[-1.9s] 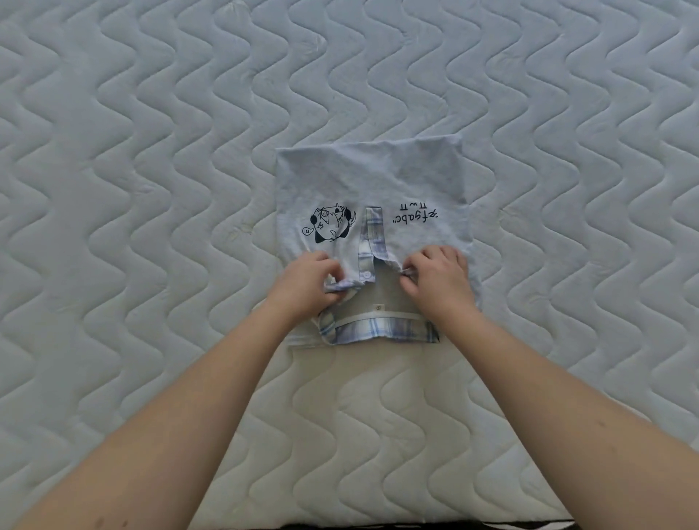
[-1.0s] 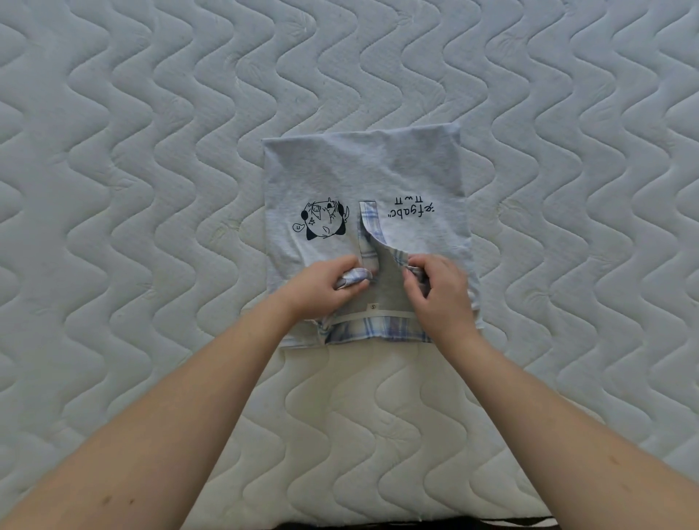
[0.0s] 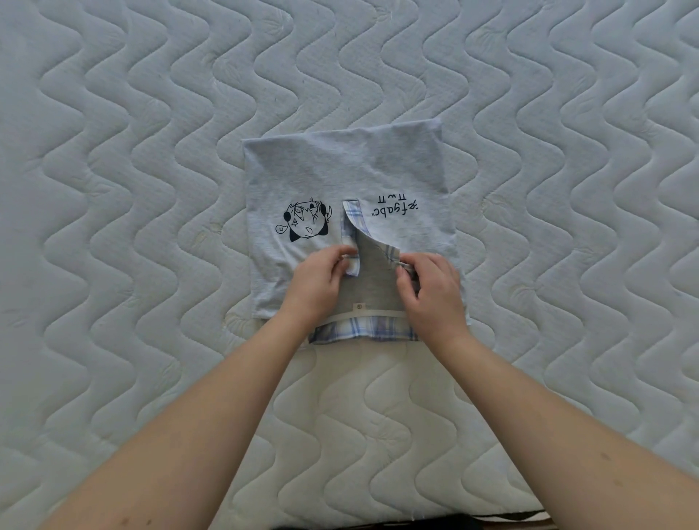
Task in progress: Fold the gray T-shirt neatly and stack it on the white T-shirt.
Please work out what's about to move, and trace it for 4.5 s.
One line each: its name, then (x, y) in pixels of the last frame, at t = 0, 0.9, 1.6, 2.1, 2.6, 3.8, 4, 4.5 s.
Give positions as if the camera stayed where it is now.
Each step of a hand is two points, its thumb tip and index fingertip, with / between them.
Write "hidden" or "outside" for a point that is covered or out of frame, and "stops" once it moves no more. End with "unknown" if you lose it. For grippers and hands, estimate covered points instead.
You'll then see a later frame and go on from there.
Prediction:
left hand: (344, 261)/(352, 250) (344, 276)/(346, 268) (326, 278)/(329, 261) (338, 280)/(332, 277) (344, 273)/(339, 272) (327, 333)/(311, 338) (305, 316)/(307, 333) (278, 320)/(297, 329)
right hand: (401, 270)/(398, 263) (400, 272)/(396, 267) (379, 280)/(368, 268) (385, 290)/(397, 276) (382, 270)/(377, 262) (413, 334)/(424, 338) (424, 307)/(418, 334) (446, 299)/(464, 306)

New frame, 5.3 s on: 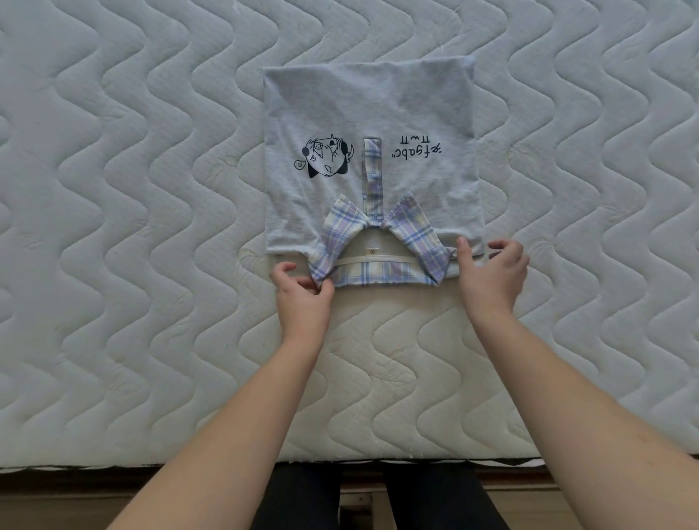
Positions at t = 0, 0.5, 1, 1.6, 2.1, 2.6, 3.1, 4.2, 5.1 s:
gray T-shirt with plaid collar: (374, 168) (372, 169) (373, 169) (376, 170) (375, 171) (386, 213) (358, 251) (337, 264) (341, 262)
left hand: (327, 279)/(296, 267) (326, 274)/(308, 268) (325, 290)/(325, 279) (294, 247)/(287, 232) (285, 240)/(280, 240) (280, 263)/(277, 261) (251, 215)/(249, 196) (251, 378)/(255, 370) (330, 358)/(333, 350)
right hand: (459, 241)/(490, 249) (359, 299)/(356, 271) (419, 286)/(422, 260) (459, 262)/(465, 257) (459, 238)/(478, 249) (455, 309)/(465, 321) (346, 372)/(351, 384) (260, 205)/(252, 192) (272, 205)/(257, 155)

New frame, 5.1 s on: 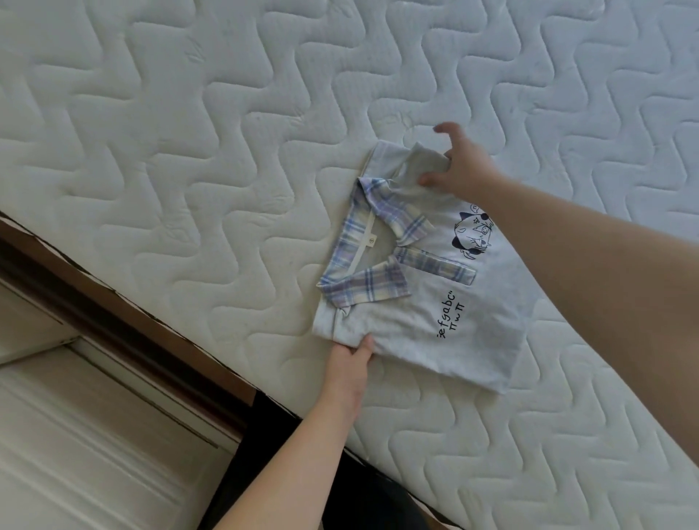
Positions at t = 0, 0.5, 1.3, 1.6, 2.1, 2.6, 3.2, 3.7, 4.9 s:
left hand: (371, 335)/(372, 330) (358, 304)/(365, 293) unknown
right hand: (417, 182)/(434, 134) (465, 214)/(468, 207) outside unknown

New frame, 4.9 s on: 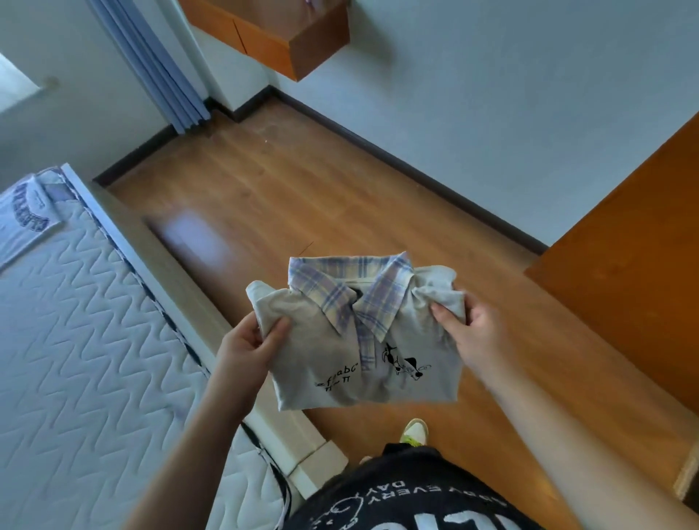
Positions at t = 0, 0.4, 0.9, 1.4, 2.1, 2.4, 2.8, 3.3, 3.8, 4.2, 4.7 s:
gray T-shirt with plaid collar: (365, 339) (365, 311) (260, 245) (178, 193) (145, 97) (113, 95) (54, 90) (29, 72) outside outside outside
left hand: (285, 320)/(291, 313) (280, 296)/(286, 292) (183, 240)/(191, 234) (106, 194)/(111, 189) (89, 115)/(87, 109) (54, 108)/(54, 108) (0, 107)/outside outside outside outside outside
right hand: (429, 301)/(430, 294) (422, 266)/(420, 262) (315, 201)/(312, 192) (221, 149)/(213, 138) (170, 65)/(161, 54) (131, 65)/(122, 57) (76, 60)/(69, 54) (44, 46)/(33, 39) outside outside outside

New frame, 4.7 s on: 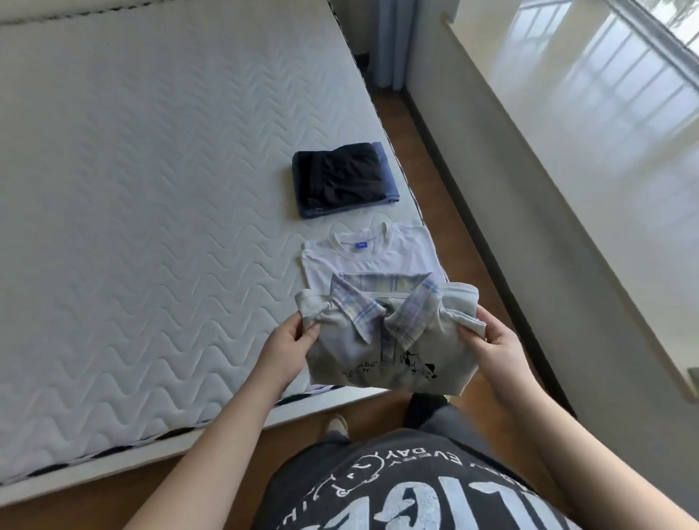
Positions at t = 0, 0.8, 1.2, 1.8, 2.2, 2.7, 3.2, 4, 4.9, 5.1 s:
gray T-shirt with plaid collar: (388, 341) (399, 275) (382, 265) (376, 276) (376, 279) stops
left hand: (319, 323)/(326, 312) (343, 284)/(345, 278) (327, 258)/(323, 245) (329, 266)/(316, 265) (331, 289)/(325, 295) (338, 320)/(331, 330) (329, 336)/(321, 337) (348, 261)/(329, 255) (347, 264)/(330, 258) (360, 291)/(346, 275)
right hand: (455, 324)/(452, 301) (448, 257)/(439, 243) (425, 240)/(423, 228) (408, 244)/(409, 240) (417, 281)/(427, 282) (424, 299)/(436, 301) (436, 309)/(443, 309) (387, 249)/(396, 235) (386, 250)/(396, 235) (384, 272)/(392, 253)

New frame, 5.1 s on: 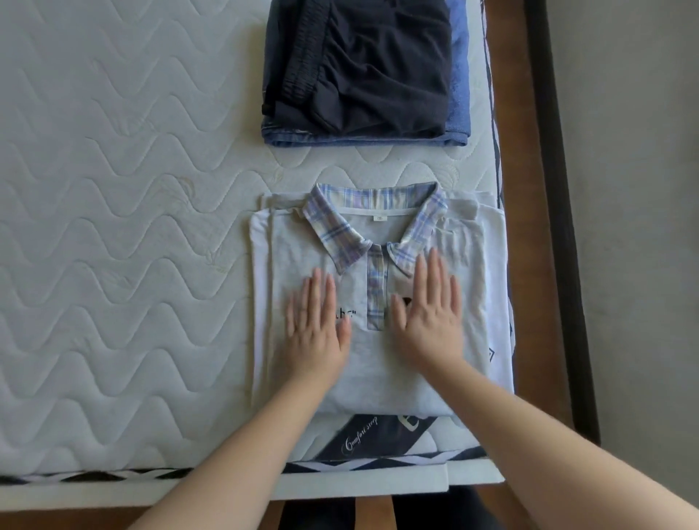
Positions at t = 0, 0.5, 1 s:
left hand: (344, 315)/(326, 278) (327, 371)/(309, 332) (307, 433)/(309, 386)
right hand: (397, 293)/(424, 255) (423, 357)/(436, 319) (416, 413)/(430, 367)

